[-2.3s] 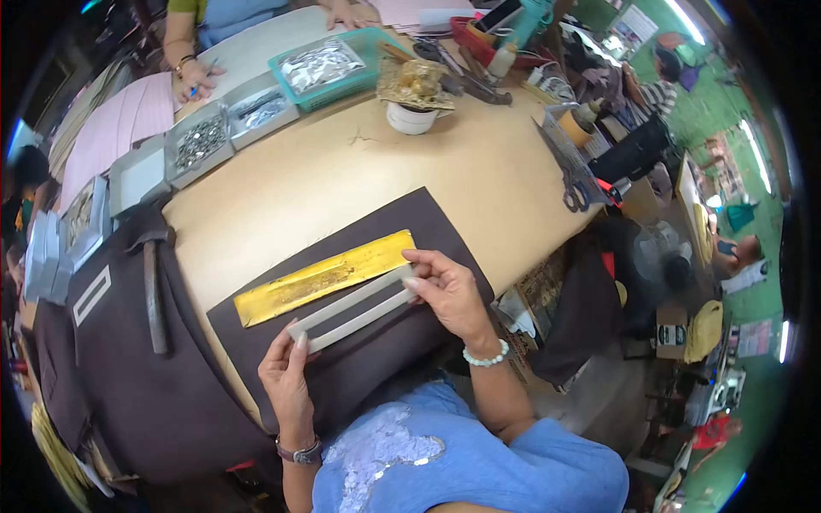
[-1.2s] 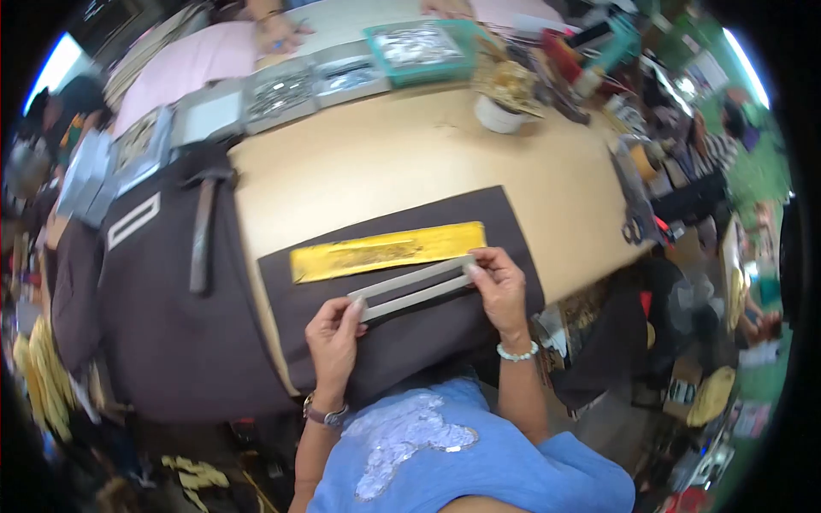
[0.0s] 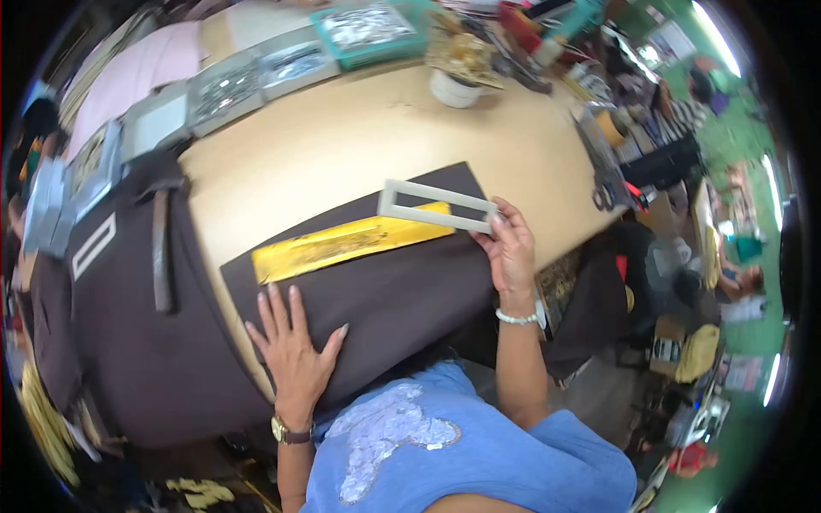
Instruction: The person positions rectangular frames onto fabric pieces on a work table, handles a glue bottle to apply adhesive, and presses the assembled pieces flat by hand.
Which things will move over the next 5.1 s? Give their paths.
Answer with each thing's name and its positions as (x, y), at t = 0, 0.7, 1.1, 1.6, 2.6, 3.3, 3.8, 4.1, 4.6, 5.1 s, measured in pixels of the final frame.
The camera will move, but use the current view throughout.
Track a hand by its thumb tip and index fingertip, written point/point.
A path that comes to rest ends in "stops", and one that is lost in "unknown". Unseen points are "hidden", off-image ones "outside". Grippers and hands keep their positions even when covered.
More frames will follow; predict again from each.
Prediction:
white rectangular frame: (437, 208) (416, 193) (389, 265) stops
yellow template strip: (351, 241) (351, 241) (345, 212) (341, 200) stops
left hand: (337, 332)/(289, 289) (333, 306)/(284, 263) unknown
right hand: (494, 216)/(491, 199) (478, 195)/(477, 177) (411, 213)/(414, 184) (420, 183)/(424, 150) (431, 193)/(434, 171) (432, 191)/(437, 170) unknown

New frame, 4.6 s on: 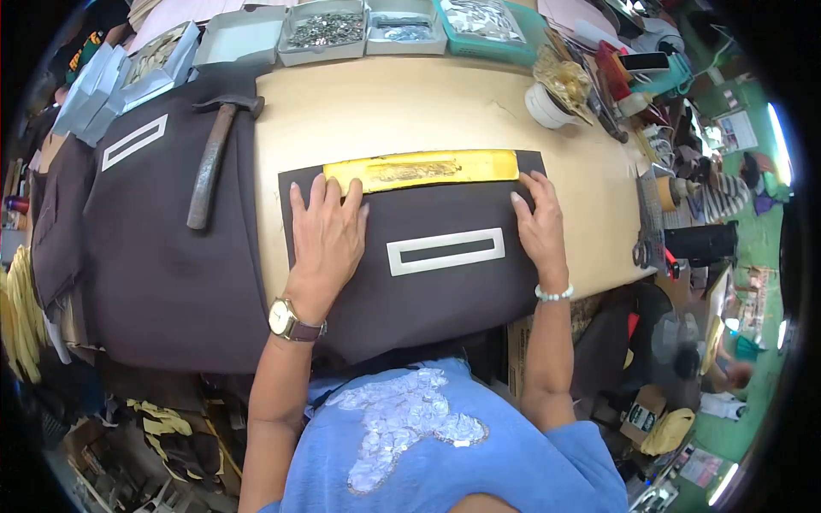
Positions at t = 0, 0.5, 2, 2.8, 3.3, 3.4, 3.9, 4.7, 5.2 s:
white rectangular frame: (446, 250) (447, 249) (430, 204) (427, 204) (438, 198) (437, 199) (432, 203) stops
yellow template strip: (421, 168) (422, 170) (426, 168) (431, 167) (432, 165) (432, 165) (432, 165) (426, 160) (565, 176)
left hand: (359, 208)/(354, 184) (384, 256)/(356, 184) (367, 211)/(354, 180) (364, 208)/(360, 183) (352, 236)/(379, 210) (350, 236)/(378, 211) (349, 238)/(379, 212) (338, 260)/(333, 221) (346, 258)/(315, 225)
right hand: (518, 196)/(525, 178) (496, 237)/(509, 213) (488, 193)/(506, 176) (484, 195)/(490, 185) (385, 225)/(384, 187) (395, 225)/(394, 188) (500, 207)/(511, 168) (520, 192)/(529, 160) (548, 190)/(565, 174)

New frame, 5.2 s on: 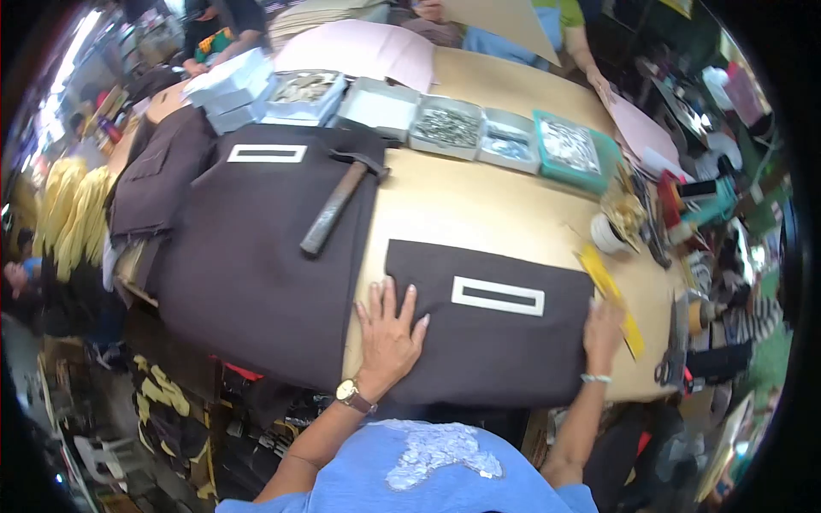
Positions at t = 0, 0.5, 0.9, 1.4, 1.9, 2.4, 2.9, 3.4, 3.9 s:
white rectangular frame: (498, 296) (443, 300) (310, 293) (227, 178) (254, 118) (281, 139) (278, 148) stops
yellow template strip: (609, 295) (635, 323) stops
dark brown fabric piece: (490, 336) (471, 339) (340, 356) (257, 210) (261, 196) (289, 193) (302, 193) (299, 192) (276, 211)
wooden-handled hammer: (336, 203) (336, 203) (336, 203) hidden hidden hidden hidden (378, 169) (414, 161)
left hand: (426, 320)/(410, 287) (384, 326)/(381, 294) (213, 346)/(189, 309) (169, 204)/(158, 180) (203, 136)/(193, 109) (263, 145)/(239, 137) (293, 154)/(281, 137) (299, 159)/(282, 137) (287, 153)/(283, 141)
right hand: (592, 305)/(610, 293) (551, 306)/(559, 300) (499, 277)/(495, 273) (342, 235)/(334, 205) (327, 168)/(337, 147) (346, 179)/(363, 154) (372, 177)/(378, 158) (402, 175)/(404, 160) (455, 159)/(466, 142)

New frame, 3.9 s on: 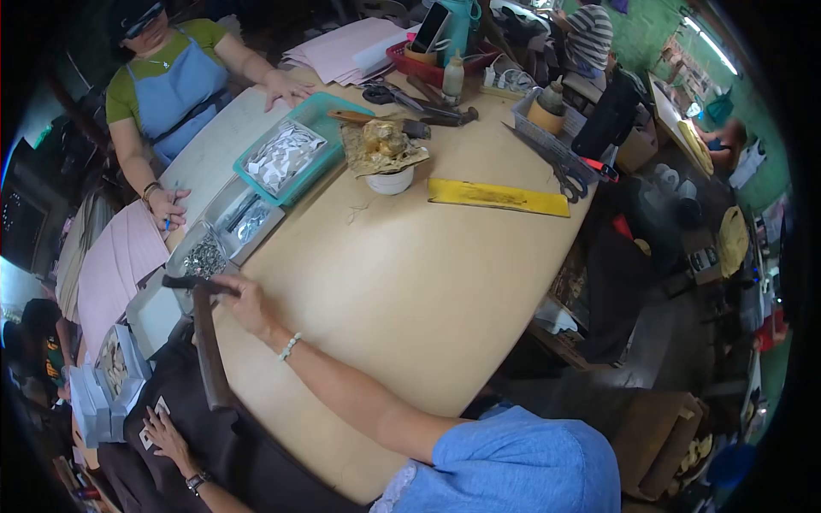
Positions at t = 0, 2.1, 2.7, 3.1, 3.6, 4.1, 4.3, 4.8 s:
dark brown fabric piece: (616, 289) (617, 294) (562, 272) (367, 306) (375, 323) (364, 351) (376, 367) (406, 352)
wooden-handled hammer: (207, 340) (229, 432) stops
left hand: (163, 414)/(152, 407) (276, 493)/(238, 506) (477, 400)/(412, 355) (306, 398)/(314, 378) (330, 408)/(303, 383) (359, 448)/(345, 431) (371, 467)/(325, 451) (312, 418)/(284, 400)
right hand: (224, 297)/(214, 275) (620, 326)/(626, 329) (506, 305)/(491, 299) (433, 315)/(439, 279) (439, 308)/(437, 298) (316, 228)/(295, 189) (331, 292)/(319, 243) (385, 301)/(384, 267)

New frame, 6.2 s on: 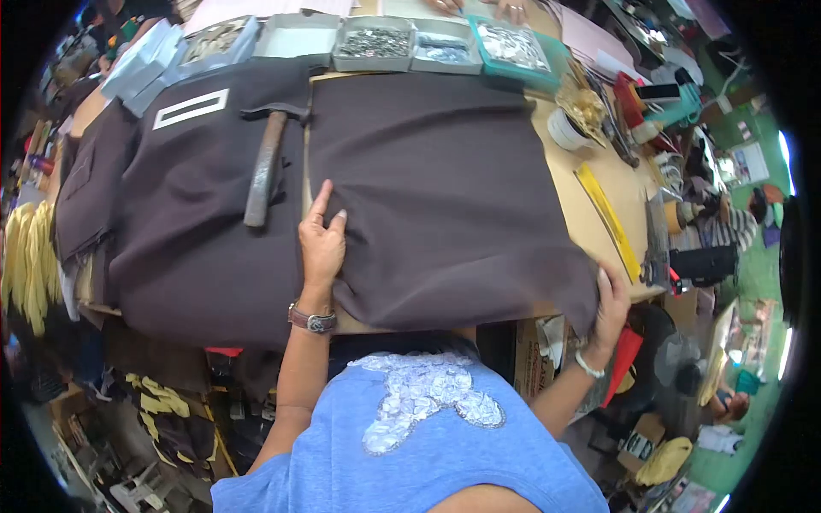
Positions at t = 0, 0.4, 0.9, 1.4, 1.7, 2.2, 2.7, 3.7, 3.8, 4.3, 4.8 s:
dark brown fabric piece: (443, 205) (455, 236) (433, 218) (433, 211) stops
left hand: (341, 212)/(328, 181) (359, 237)/(353, 194) (411, 321)/(427, 290) (402, 338)/(377, 290) (428, 281)/(395, 236) (418, 128)/(386, 100) (400, 109)/(342, 93) (399, 132)/(358, 97) (400, 164)/(361, 121) (395, 263)/(373, 223) (393, 264)/(370, 226)
right hand: (595, 273)/(595, 261) (582, 345)/(595, 337) (464, 245)/(485, 210) (452, 234)/(471, 201) (428, 135)/(435, 114) (397, 93)/(373, 96) (446, 85)/(389, 68) (438, 89)/(400, 80) (440, 88)/(401, 79) (291, 357)/(216, 295) (239, 245)/(215, 243)

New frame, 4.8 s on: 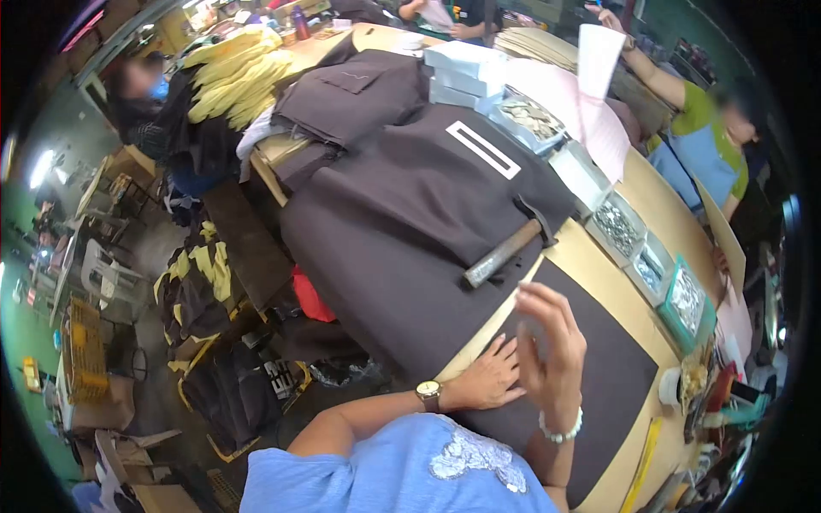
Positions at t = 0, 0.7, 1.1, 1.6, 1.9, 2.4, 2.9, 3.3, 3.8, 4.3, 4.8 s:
left hand: (523, 390)/(532, 356) (524, 392)/(534, 359) (518, 381)/(528, 351) (284, 349)/(287, 345) (283, 348)/(270, 346) (453, 273)/(389, 240) (538, 414)/(553, 373) (537, 413)/(552, 372) (523, 426)/(539, 387) (497, 299)/(488, 250) (459, 267)/(438, 224)
right hand: (528, 324)/(523, 311) (534, 297)/(530, 296) (535, 298)/(531, 295) (535, 298)/(530, 295) (535, 298)/(531, 296) (538, 297)/(534, 292) (639, 324)/(630, 301) (594, 419)/(620, 415) (581, 430)/(609, 425) unknown

